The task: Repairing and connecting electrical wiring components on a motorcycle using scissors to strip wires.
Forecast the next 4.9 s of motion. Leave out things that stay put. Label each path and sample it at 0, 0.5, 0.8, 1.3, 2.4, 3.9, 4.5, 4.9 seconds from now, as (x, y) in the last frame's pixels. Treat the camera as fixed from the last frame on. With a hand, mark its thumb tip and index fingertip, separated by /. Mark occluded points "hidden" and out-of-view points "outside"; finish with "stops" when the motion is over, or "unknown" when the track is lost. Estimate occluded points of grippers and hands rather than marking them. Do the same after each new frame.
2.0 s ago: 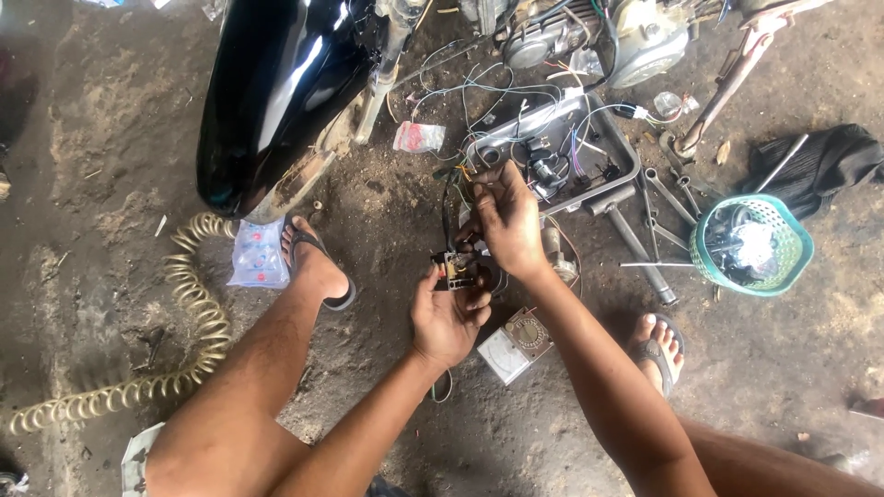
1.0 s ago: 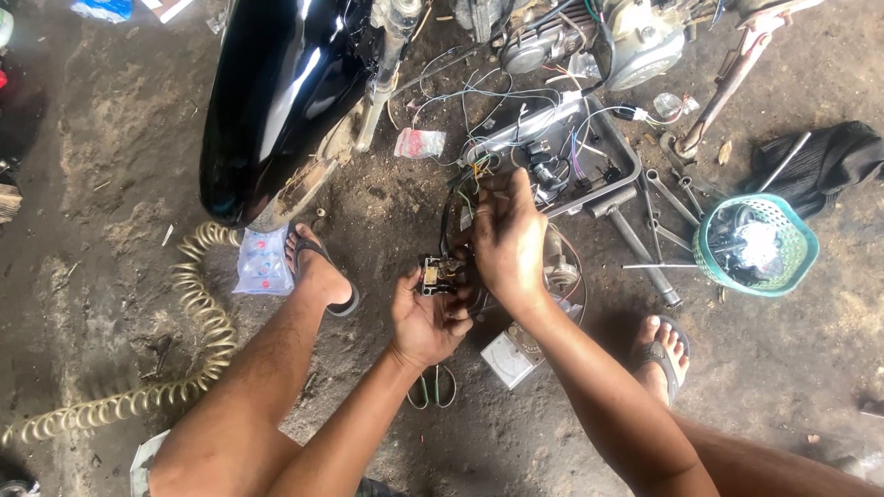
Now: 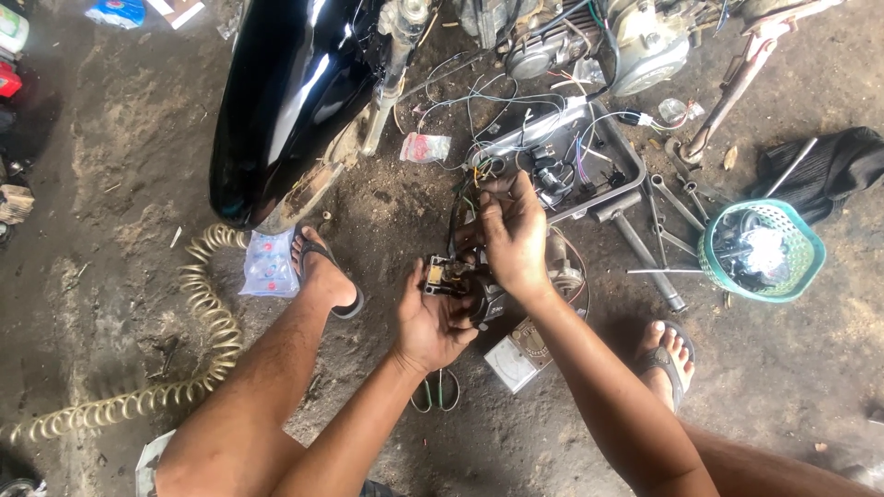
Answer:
handlebar switch assembly with wire harness: (447, 277) (463, 282) (472, 285) (479, 289) (479, 287) (458, 283) (450, 280) (446, 276)
left hand: (414, 261)/(465, 265) (427, 247)/(480, 285) (433, 258)/(485, 293) (455, 267)/(484, 274) (458, 265)/(480, 271) (413, 247)/(473, 285) (416, 222)/(439, 252) (421, 215)/(437, 240)
right hand: (491, 197)/(490, 189) (490, 199)/(484, 190) (493, 202)/(487, 194) (498, 203)/(494, 194) (503, 201)/(495, 190) (492, 200)/(485, 191) (515, 205)/(512, 198) (514, 202)/(510, 192)

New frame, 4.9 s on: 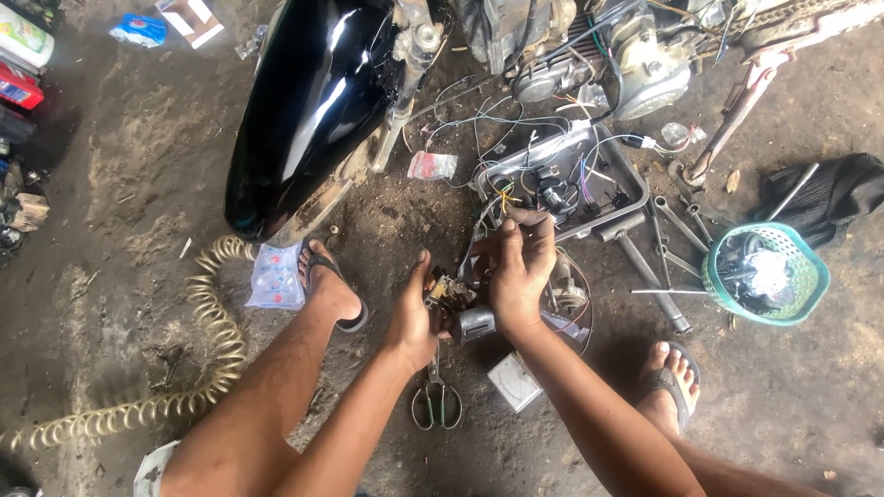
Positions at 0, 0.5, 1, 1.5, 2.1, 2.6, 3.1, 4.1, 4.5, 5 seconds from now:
handlebar switch assembly with wire harness: (450, 294) (441, 292) (447, 274) (443, 267) (443, 271) (443, 271) (448, 271) (453, 276) (453, 276) (432, 273)
left hand: (427, 235)/(442, 260) (402, 241)/(418, 258) (408, 249)/(441, 254) (449, 283)/(438, 249) (449, 285)/(439, 247) (450, 284)/(438, 245) (452, 286)/(443, 248) (455, 288)/(445, 261) (453, 288)/(444, 254) (433, 286)/(418, 255)
right hand: (516, 224)/(512, 215) (512, 227)/(510, 221) (524, 223)/(523, 218) (532, 222)/(529, 215) (531, 222)/(528, 215) (530, 223)/(528, 215) (529, 223)/(526, 215) (532, 225)/(531, 219) (533, 223)/(531, 215) (546, 218)/(549, 199)

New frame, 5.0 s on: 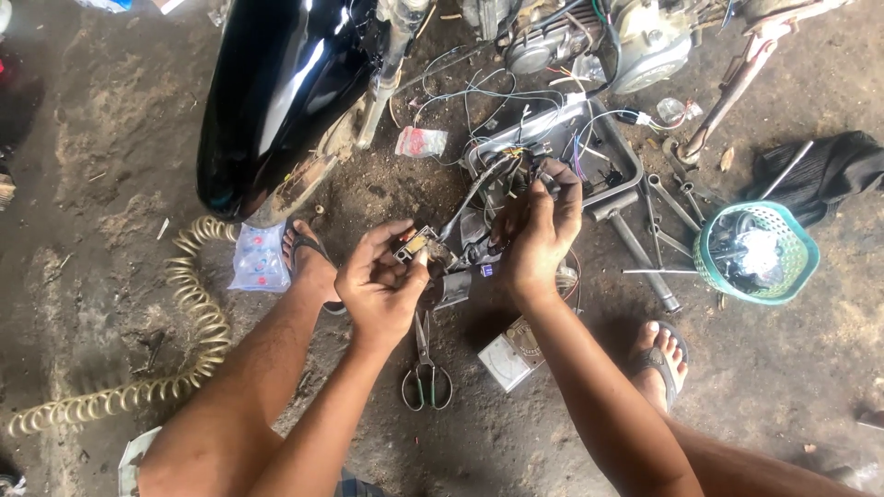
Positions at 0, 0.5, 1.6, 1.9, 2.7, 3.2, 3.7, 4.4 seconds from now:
handlebar switch assembly with wire harness: (421, 247) (422, 250) (414, 243) (410, 241) (400, 239) (391, 229) (361, 218) (362, 218)
red and black multimeter test leads: (572, 275) (571, 275) (531, 284) (530, 280) (532, 278) (534, 277) (515, 228) (515, 228)
left hand: (422, 260)/(406, 229) (422, 264)/(405, 231) (406, 254)/(394, 224) (401, 253)/(388, 225) (394, 251)/(380, 219) (389, 241)/(374, 209) (371, 233)/(349, 210) (369, 230)/(347, 203)
right hand: (543, 187)/(546, 167) (530, 181)/(529, 160) (518, 182)/(515, 164) (517, 183)/(511, 165) (509, 188)/(502, 169) (499, 194)/(493, 180) (473, 293)/(479, 296) (509, 319)/(509, 325)

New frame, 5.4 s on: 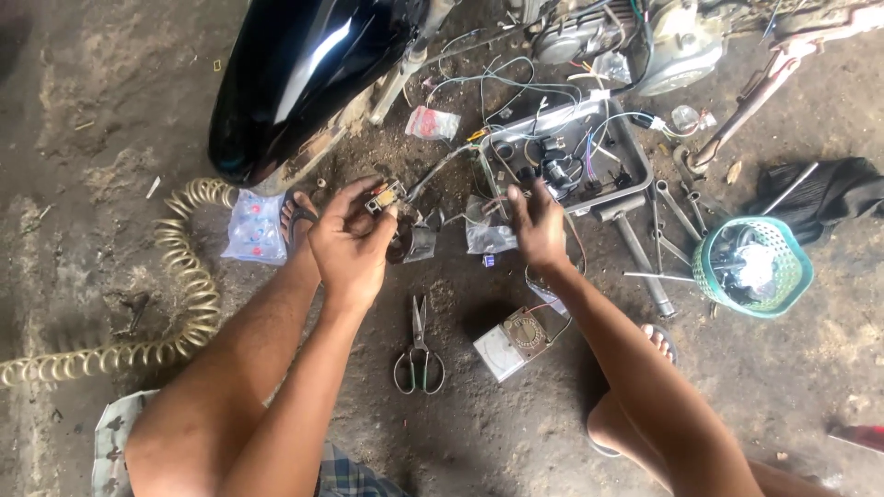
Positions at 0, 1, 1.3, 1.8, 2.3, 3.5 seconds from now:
handlebar switch assembly with wire harness: (388, 199) (405, 207) (406, 204) (404, 202) (408, 204) (416, 210)
red and black multimeter test leads: (550, 228) (545, 259) (550, 256) (549, 264) (553, 253) (550, 251)
left hand: (398, 213)/(378, 180) (410, 222)/(397, 185) (409, 220)/(394, 184) (407, 217)/(394, 181) (411, 219)/(399, 183) (418, 224)/(408, 194)
right hand: (504, 190)/(509, 194) (494, 183)/(494, 195) (505, 174)/(512, 155) (496, 187)/(493, 179) (519, 159)/(524, 132) (518, 156)/(518, 146)

